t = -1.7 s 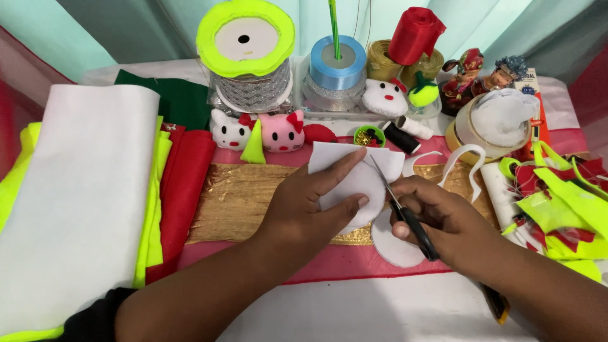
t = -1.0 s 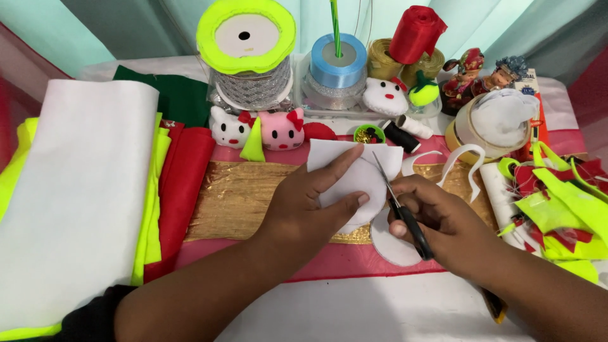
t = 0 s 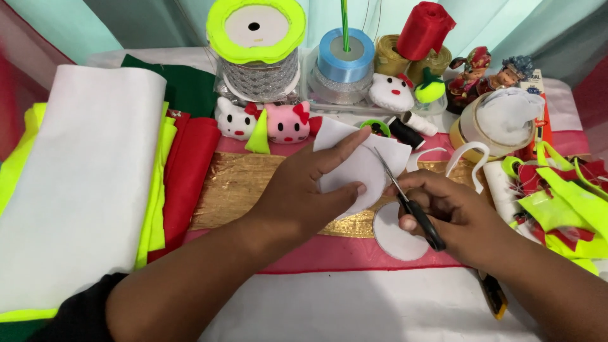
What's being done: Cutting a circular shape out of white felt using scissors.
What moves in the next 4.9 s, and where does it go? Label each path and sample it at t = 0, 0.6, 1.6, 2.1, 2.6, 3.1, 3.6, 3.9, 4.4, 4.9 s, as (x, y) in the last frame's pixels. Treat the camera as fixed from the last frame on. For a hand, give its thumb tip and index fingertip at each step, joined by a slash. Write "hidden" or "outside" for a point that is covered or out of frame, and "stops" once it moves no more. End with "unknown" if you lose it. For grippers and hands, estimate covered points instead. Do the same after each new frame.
black-handled scissors: (407, 202) (404, 202) (408, 208) (406, 204) (409, 203) (414, 206) (418, 215) (417, 215) stops
white felt piece with traced circle: (355, 177) (349, 175) (355, 184) (355, 183) (354, 185) (353, 194) (360, 210) (363, 215) (359, 214) (351, 218)
left hand: (361, 188)/(368, 130) (352, 187)/(366, 128) (357, 201)/(377, 137) (356, 199)/(376, 137) (354, 201)/(376, 136) (352, 183)/(369, 135) (361, 199)/(376, 152) (362, 203)/(379, 160) (359, 203)/(379, 159) (356, 206)/(378, 163)
right hand: (404, 222)/(396, 189) (403, 224)/(393, 191) (404, 226)/(389, 198) (402, 224)/(388, 200) (405, 222)/(388, 197) (412, 226)/(392, 198) (415, 232)/(392, 204) (411, 232)/(390, 210) (413, 234)/(393, 207) (412, 237)/(391, 216)

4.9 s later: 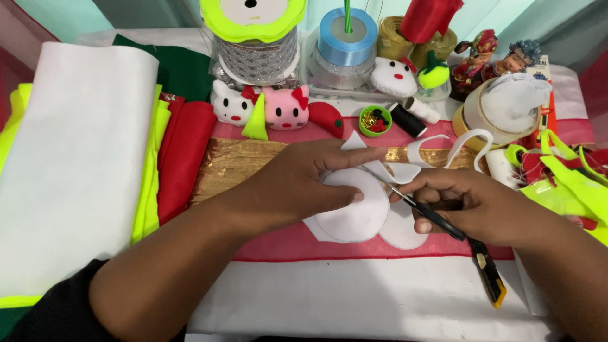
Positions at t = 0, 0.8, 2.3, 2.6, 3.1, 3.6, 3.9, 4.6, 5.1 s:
black-handled scissors: (416, 203) (422, 218) (425, 219) (423, 220) (428, 187) (420, 175) (404, 186) (410, 185) (411, 186)
white felt piece with traced circle: (353, 205) (359, 221) (357, 224) (355, 228) (361, 172) (370, 144) (352, 153) (365, 166) (366, 167)
left hand: (358, 193)/(382, 149) (361, 212)/(395, 166) (358, 213)/(395, 166) (359, 217)/(395, 175) (349, 142)/(350, 108) (360, 156)/(367, 123) (360, 160)/(367, 128) (372, 177)/(376, 132) (374, 181)/(378, 131)
right hand: (414, 225)/(393, 204) (417, 236)/(399, 220) (417, 235)/(392, 216) (419, 238)/(396, 219) (424, 204)/(404, 185) (419, 194)/(404, 174) (401, 216)/(394, 183) (421, 210)/(394, 190) (409, 211)/(397, 187)

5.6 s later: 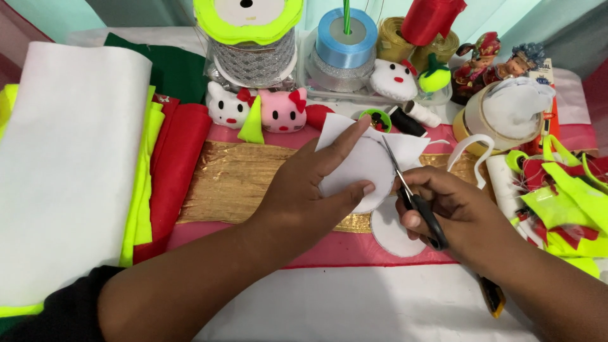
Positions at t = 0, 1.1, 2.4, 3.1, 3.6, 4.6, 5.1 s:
white felt piece with traced circle: (360, 172) (360, 162) (364, 159) (365, 161) (364, 159) (367, 167) (363, 162)
left hand: (369, 188)/(367, 119) (359, 178)/(361, 119) (364, 183)/(358, 121) (365, 184)/(361, 124) (364, 185)/(360, 122) (365, 191)/(370, 130) (361, 187)/(367, 120)
right hand: (403, 215)/(395, 190) (419, 220)/(394, 189) (412, 215)/(395, 190) (406, 212)/(395, 189) stops

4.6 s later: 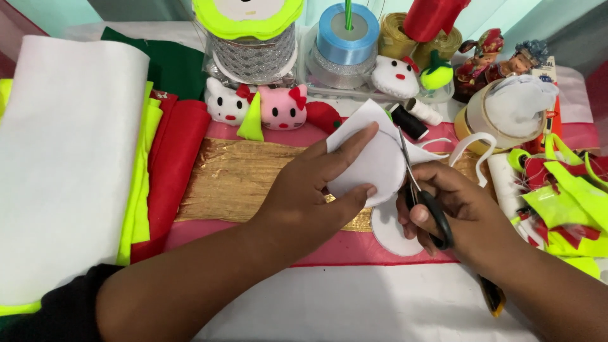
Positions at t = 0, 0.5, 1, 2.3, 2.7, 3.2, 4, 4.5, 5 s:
white felt piece with traced circle: (369, 166) (364, 161) (362, 155) (367, 157) (364, 157) (354, 152) (363, 163) (360, 160) (351, 156)
left hand: (366, 190)/(372, 128) (362, 186)/(368, 118) (350, 178)/(364, 119) (358, 183)/(367, 122) (353, 180)/(364, 119) (338, 176)/(358, 110) (344, 187)/(373, 122) (339, 183)/(368, 117) (356, 167)/(367, 130)

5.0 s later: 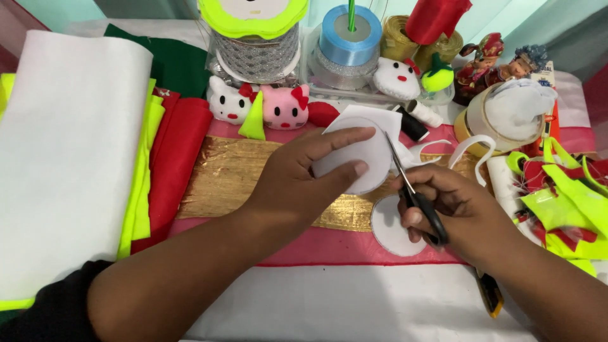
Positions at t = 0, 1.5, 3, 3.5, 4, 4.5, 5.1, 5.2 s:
white felt piece with traced circle: (354, 156) (356, 159) (360, 169) (352, 159) (363, 165) (363, 165) (357, 151) (355, 149)
left hand: (359, 167)/(370, 131) (359, 173)/(372, 135) (363, 181)/(376, 139) (354, 172)/(371, 134) (364, 181)/(373, 136) (362, 181)/(374, 136) (348, 168)/(365, 124) (348, 167)/(365, 122)

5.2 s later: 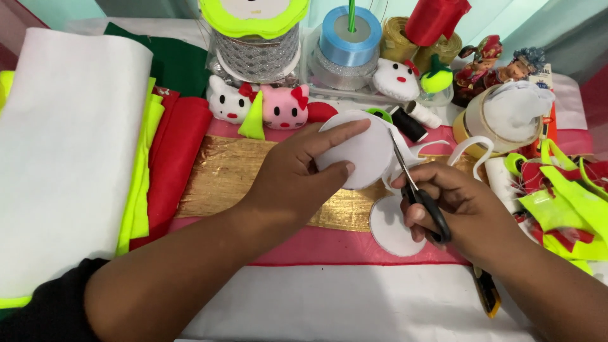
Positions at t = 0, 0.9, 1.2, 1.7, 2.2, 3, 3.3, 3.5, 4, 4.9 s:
white felt piece with traced circle: (355, 150) (362, 160) (358, 151) (367, 164) (364, 159) (357, 150) (366, 161) (366, 162) (365, 161) (357, 155)
left hand: (348, 168)/(365, 123) (351, 177)/(370, 130) (343, 168)/(362, 122) (355, 182)/(372, 135) (349, 176)/(370, 129) (337, 167)/(364, 123) (348, 177)/(374, 134) (348, 179)/(374, 136) (347, 177)/(374, 134) (334, 169)/(367, 125)

